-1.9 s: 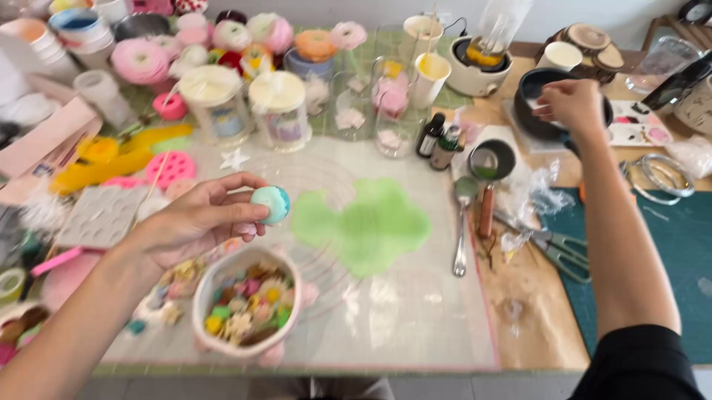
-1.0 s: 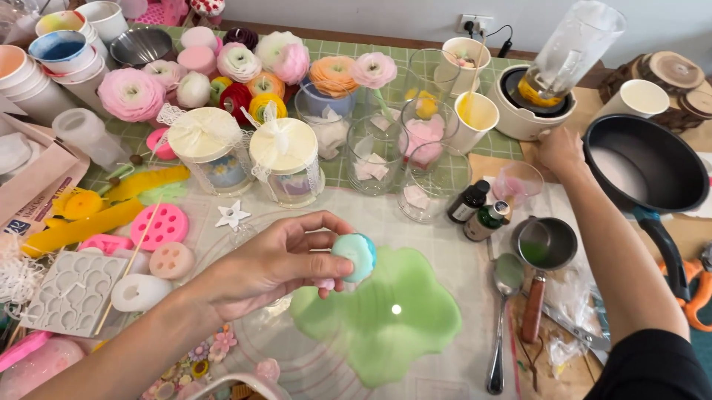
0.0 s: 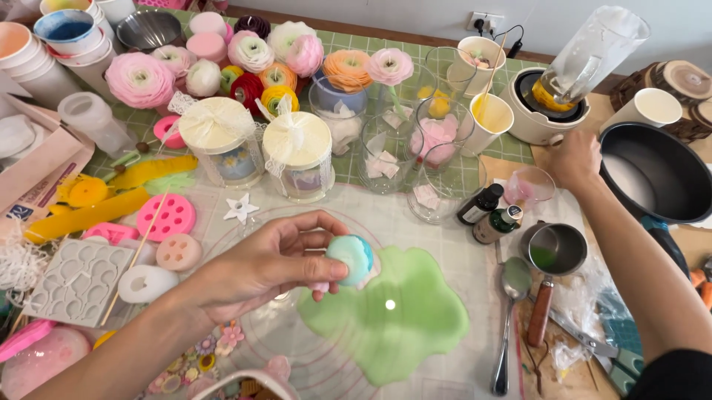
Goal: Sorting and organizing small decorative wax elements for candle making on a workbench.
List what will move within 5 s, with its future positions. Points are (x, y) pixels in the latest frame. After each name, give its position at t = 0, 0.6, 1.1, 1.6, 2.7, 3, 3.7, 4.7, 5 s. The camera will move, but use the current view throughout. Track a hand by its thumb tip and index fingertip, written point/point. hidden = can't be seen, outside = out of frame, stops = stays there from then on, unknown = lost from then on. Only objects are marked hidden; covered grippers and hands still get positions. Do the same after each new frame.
mint blue wax macaron: (349, 260) (266, 259) (202, 276) (285, 227) (340, 261) (339, 264) (338, 263) (156, 302) (193, 262)
bunch of small wax flowers: (320, 287) (252, 311) (211, 302) (152, 317) (182, 304) (181, 319) stops
left hand: (336, 272)/(347, 245) (245, 268)/(269, 253) (183, 268)/(211, 266) (145, 292)/(172, 281) (180, 286)/(189, 265) (168, 286)/(182, 272) (66, 335)/(70, 310) (46, 375)/(17, 347) (123, 325)/(114, 310)
right hand: (560, 146)/(568, 145) (314, 256)/(305, 209) (180, 290)/(188, 287) (293, 219)/(279, 223) (349, 252)/(329, 259) (346, 256)/(326, 260) (347, 256)/(328, 260) (154, 306)/(152, 284) (186, 267)/(193, 253)

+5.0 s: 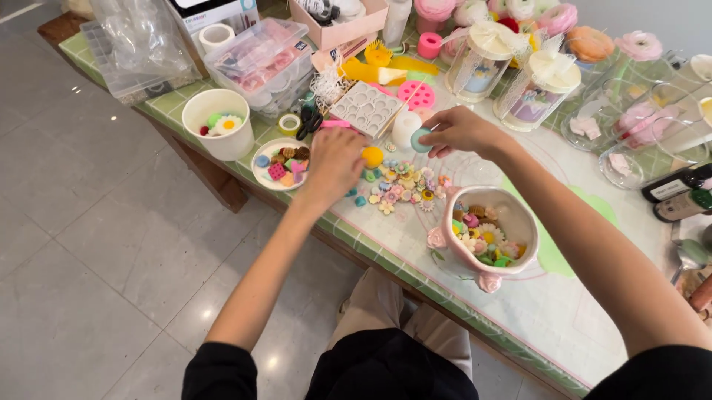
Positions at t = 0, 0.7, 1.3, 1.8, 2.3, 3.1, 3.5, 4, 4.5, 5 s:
mint blue wax macaron: (422, 140) (417, 148) (395, 141) (403, 131) (431, 124) (454, 127) (446, 125) (372, 124) (357, 128) (343, 131)
round pale pink silicone mold: (339, 144) (339, 144) (339, 144) (345, 144) (340, 108) (348, 91) (390, 91) (378, 87) stops
small hot pink silicone mold: (335, 123) (335, 123) (335, 123) (341, 120) (345, 95) (355, 82) (397, 82) (382, 78) stops
yellow wax macaron: (373, 157) (373, 157) (373, 157) (373, 157) (373, 157) (373, 157) (373, 157) (373, 157) (373, 157) (363, 136)
left hand: (364, 160)/(366, 146) (378, 158)/(380, 137) (339, 167)/(333, 146) (339, 174)/(334, 134) (335, 139)/(332, 90) (347, 94)/(353, 80) (393, 109)/(404, 77) (377, 141)/(389, 112) (364, 150)/(356, 136) (364, 147)/(358, 130)
right hand: (421, 139)/(421, 135) (419, 150)/(407, 139) (398, 140)/(395, 133) (406, 132)/(404, 126) (436, 125)/(430, 119) (461, 128)/(453, 121) (453, 122)/(449, 119) (389, 115)/(383, 113) (574, 208)/(576, 189) (517, 290)/(567, 251)

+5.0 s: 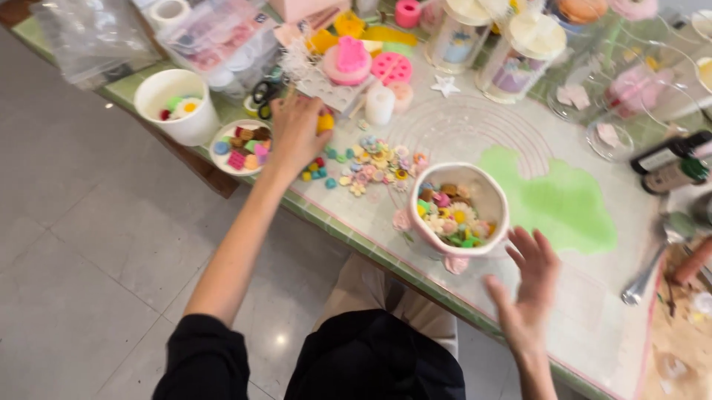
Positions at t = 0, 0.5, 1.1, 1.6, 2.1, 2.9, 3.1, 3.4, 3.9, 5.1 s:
mint blue wax macaron: (305, 119) (289, 124) stops
small green wax piece: hidden hidden hidden (452, 202) (353, 172) (228, 135) (236, 157) stops
left hand: (331, 133)/(322, 116) (435, 234)/(434, 222) (425, 232)/(430, 239) (449, 225)/(467, 213) (342, 130)/(351, 123) (240, 141)/(229, 118) (238, 149)/(231, 124) (258, 157)/(270, 123) (434, 230)/(444, 206) (436, 228)/(457, 205)
right hand: (487, 274)/(538, 231) (450, 283)/(525, 237) (456, 284)/(518, 237) (460, 284)/(515, 235) (472, 278)/(530, 234) (471, 275)/(523, 230) (470, 275)/(522, 230) (474, 276)/(524, 231) (470, 277)/(521, 233) (470, 273)/(518, 230)

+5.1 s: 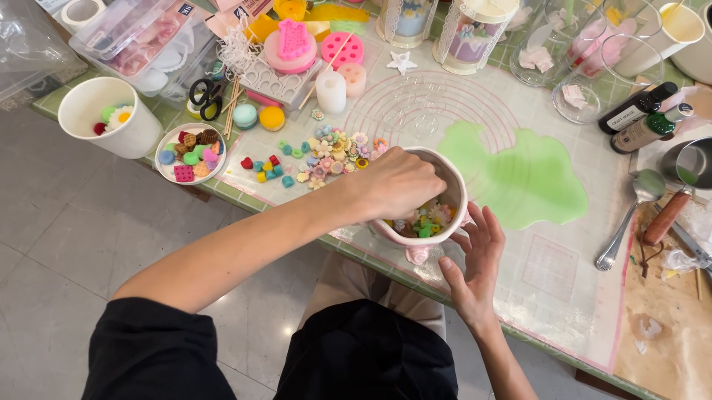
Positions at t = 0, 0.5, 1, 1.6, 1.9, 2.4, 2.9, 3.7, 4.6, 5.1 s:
white wax daisy: hidden hidden hidden (424, 178) (309, 116) (104, 102) (119, 108) (98, 129) stops
round brown wax cookie: hidden hidden hidden hidden (415, 194) (415, 194) (415, 194) (415, 194) (261, 107) (248, 105)
left hand: (407, 212)/(426, 187) (408, 208)/(444, 184) (411, 196)/(437, 185) (420, 184)/(421, 171) (305, 111)/(305, 99) (91, 92)/(88, 83) (110, 89)/(101, 87) (299, 111)/(309, 86) (265, 108)/(261, 91) (244, 118)/(247, 98)

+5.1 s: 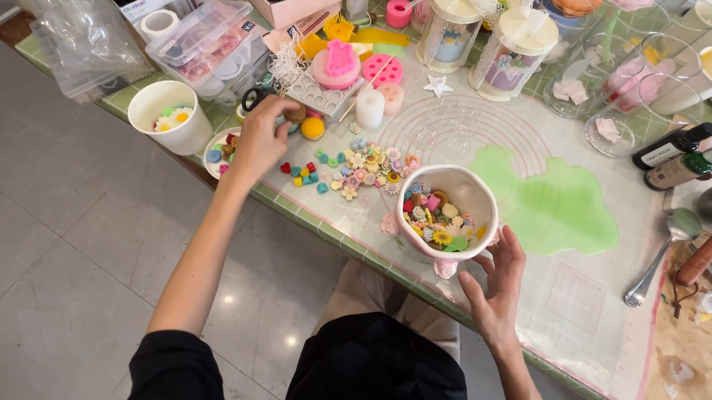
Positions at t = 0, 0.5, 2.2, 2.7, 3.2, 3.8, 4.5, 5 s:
small brown wax biscuit: hidden hidden hidden hidden (467, 187) (250, 123) (251, 149) (251, 149)
left hand: (289, 124)/(294, 106) (443, 201)/(467, 197) (427, 234)/(443, 227) (434, 231)/(444, 223) (462, 214)/(477, 204) (257, 104)/(269, 108) (235, 128)/(246, 114) (355, 131)/(365, 109)
right hand: (460, 274)/(507, 228) (459, 270)/(507, 227) (456, 272)/(505, 228) (457, 271)/(506, 227) (459, 271)/(507, 228) (469, 269)/(511, 226) (529, 168)/(531, 121) (500, 136)/(471, 120)

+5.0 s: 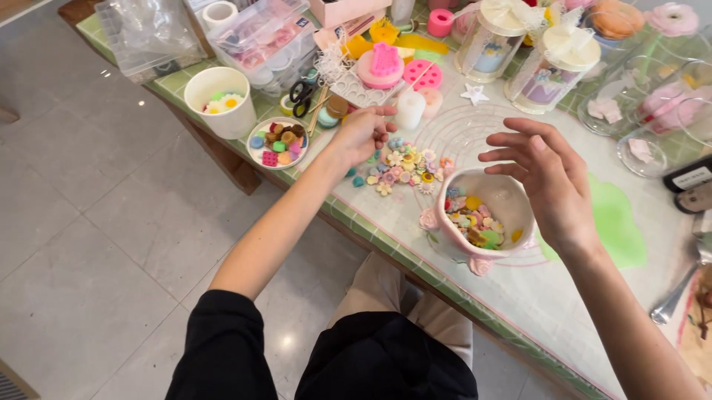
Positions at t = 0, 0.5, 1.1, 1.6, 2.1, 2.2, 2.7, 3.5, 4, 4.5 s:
left hand: (383, 131)/(394, 111) (345, 104)/(361, 105) (329, 119)/(336, 110) (360, 154)/(367, 142) (367, 164)/(373, 154) (362, 158)/(368, 148) (334, 164)/(358, 160) (465, 236)/(465, 229) (452, 233)/(473, 233) (456, 244)/(473, 231)
right hand: (536, 141)/(508, 124) (573, 143)/(531, 138) (613, 168)/(568, 161) (610, 182)/(569, 176) (600, 188)/(565, 179) (602, 189)/(566, 179) (597, 190)/(563, 181) (482, 282)/(532, 183) (472, 288)/(526, 194) (492, 281)/(535, 191)

